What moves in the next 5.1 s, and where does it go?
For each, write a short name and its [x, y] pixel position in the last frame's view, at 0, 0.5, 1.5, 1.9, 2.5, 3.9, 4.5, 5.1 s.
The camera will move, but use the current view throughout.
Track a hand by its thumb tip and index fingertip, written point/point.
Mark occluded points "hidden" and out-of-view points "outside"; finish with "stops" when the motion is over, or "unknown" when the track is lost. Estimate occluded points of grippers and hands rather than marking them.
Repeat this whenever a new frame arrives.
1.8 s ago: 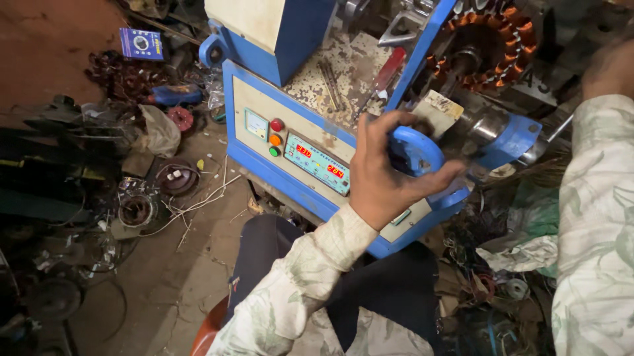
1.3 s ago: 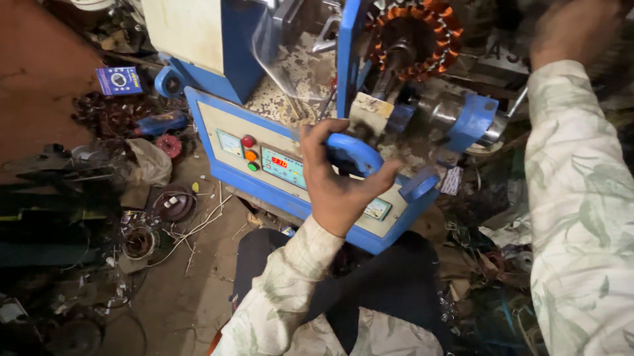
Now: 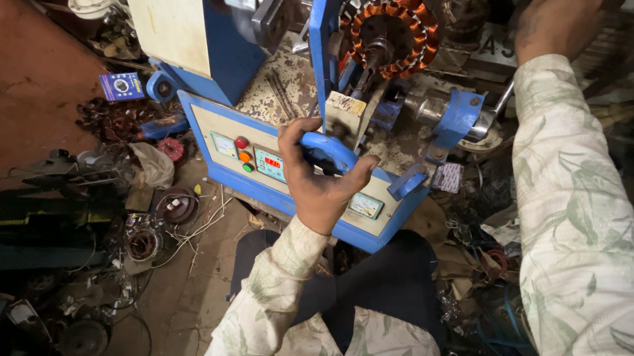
blue handwheel: [327, 153] [329, 153] [349, 130] stops
metal lever with red handle: [507, 93] [508, 92] [506, 85] [509, 80] [577, 24] outside outside outside
copper-wound stator: [392, 36] [392, 36] [392, 36] [392, 36] [392, 36] [392, 36] [392, 36] [445, 25]
left hand: [373, 158]/[314, 126] [375, 159]/[313, 122] [215, 112]/[237, 93] [224, 93]/[256, 81] outside [381, 43]/outside [374, 23]/outside [379, 23]/outside
right hand: [546, 1]/[565, 2] [549, 1]/[562, 3] outside outside outside outside outside outside

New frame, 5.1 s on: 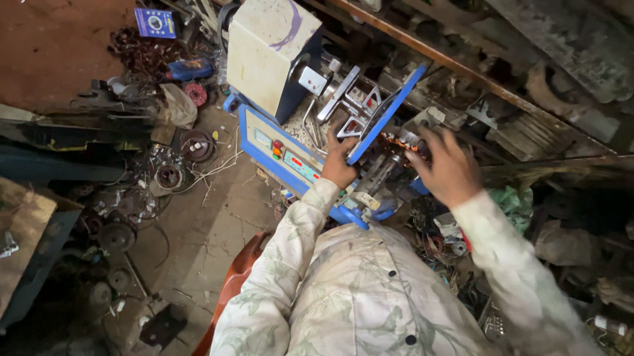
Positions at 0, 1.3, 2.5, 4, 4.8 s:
copper-wound stator: [404, 146] [413, 149] [419, 154] [423, 153] [424, 153]
left hand: [363, 160]/[365, 141] [361, 170]/[367, 144] [418, 149]/[421, 116] [429, 156]/[422, 120] [428, 162]/[422, 123]
right hand: [411, 156]/[424, 129] [422, 133]/[416, 124] [437, 151]/[434, 141] [446, 144]/[441, 134] [445, 145]/[441, 137]

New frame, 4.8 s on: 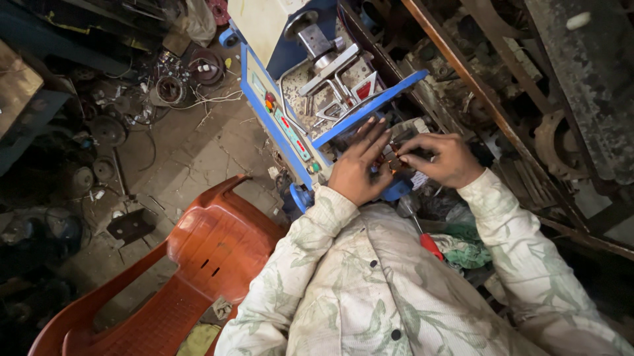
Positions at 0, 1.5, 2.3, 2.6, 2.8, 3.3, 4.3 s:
copper-wound stator: [392, 158] [384, 152] [379, 146] [377, 147] [376, 146] [373, 144] [370, 143]
left hand: [384, 169]/[389, 130] [378, 167]/[382, 128] [385, 173]/[382, 152] [383, 173]/[380, 153] [384, 172]/[382, 153] [384, 167]/[372, 154] [375, 164]/[369, 152]
right hand: [406, 158]/[405, 150] [402, 152]/[396, 143] [397, 162]/[398, 148] [398, 167]/[395, 154] [396, 162]/[395, 150] [393, 158]/[394, 149] [390, 150]/[388, 141]

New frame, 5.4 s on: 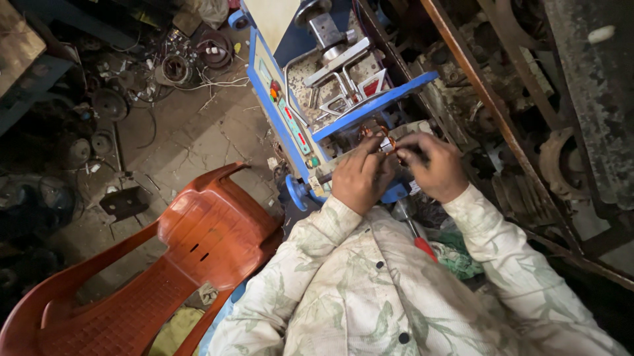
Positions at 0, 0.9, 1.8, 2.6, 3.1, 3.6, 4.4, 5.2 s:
left hand: [386, 162]/[382, 153] [385, 166]/[381, 155] [388, 160]/[377, 144] [383, 167]/[374, 146] [388, 161]/[377, 147] [395, 164]/[380, 148] [394, 152]/[394, 114] [391, 154]/[394, 117]
right hand: [403, 152]/[403, 143] [401, 151]/[402, 146] [396, 155]/[398, 147] [395, 154]/[398, 147] [402, 142]/[405, 138] [405, 140]/[407, 135] [405, 139]/[408, 134] [405, 146]/[408, 142]

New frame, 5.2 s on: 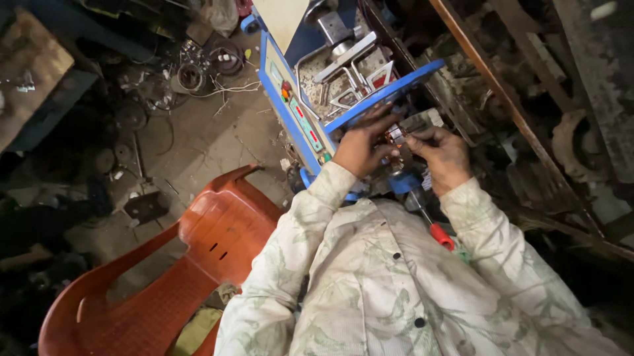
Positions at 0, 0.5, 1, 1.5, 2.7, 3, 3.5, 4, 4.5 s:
copper-wound stator: [394, 136] [393, 134] [389, 131] [387, 128] [385, 127] [389, 127] [388, 125] [387, 135] [388, 125]
left hand: [394, 150]/[396, 112] [397, 151]/[396, 114] [395, 153]/[388, 144] [392, 152]/[386, 145] [391, 152]/[384, 144] [397, 157]/[387, 147] [396, 161]/[384, 148] [257, 346]/[317, 305] [193, 331]/[214, 305]
right hand: [409, 141]/[412, 137] [409, 138]/[411, 134] [411, 145]/[409, 134] [406, 143]/[409, 134] [404, 138]/[407, 134] [408, 140]/[412, 135] [408, 139]/[411, 134] [401, 145]/[410, 130] [398, 151]/[425, 111]

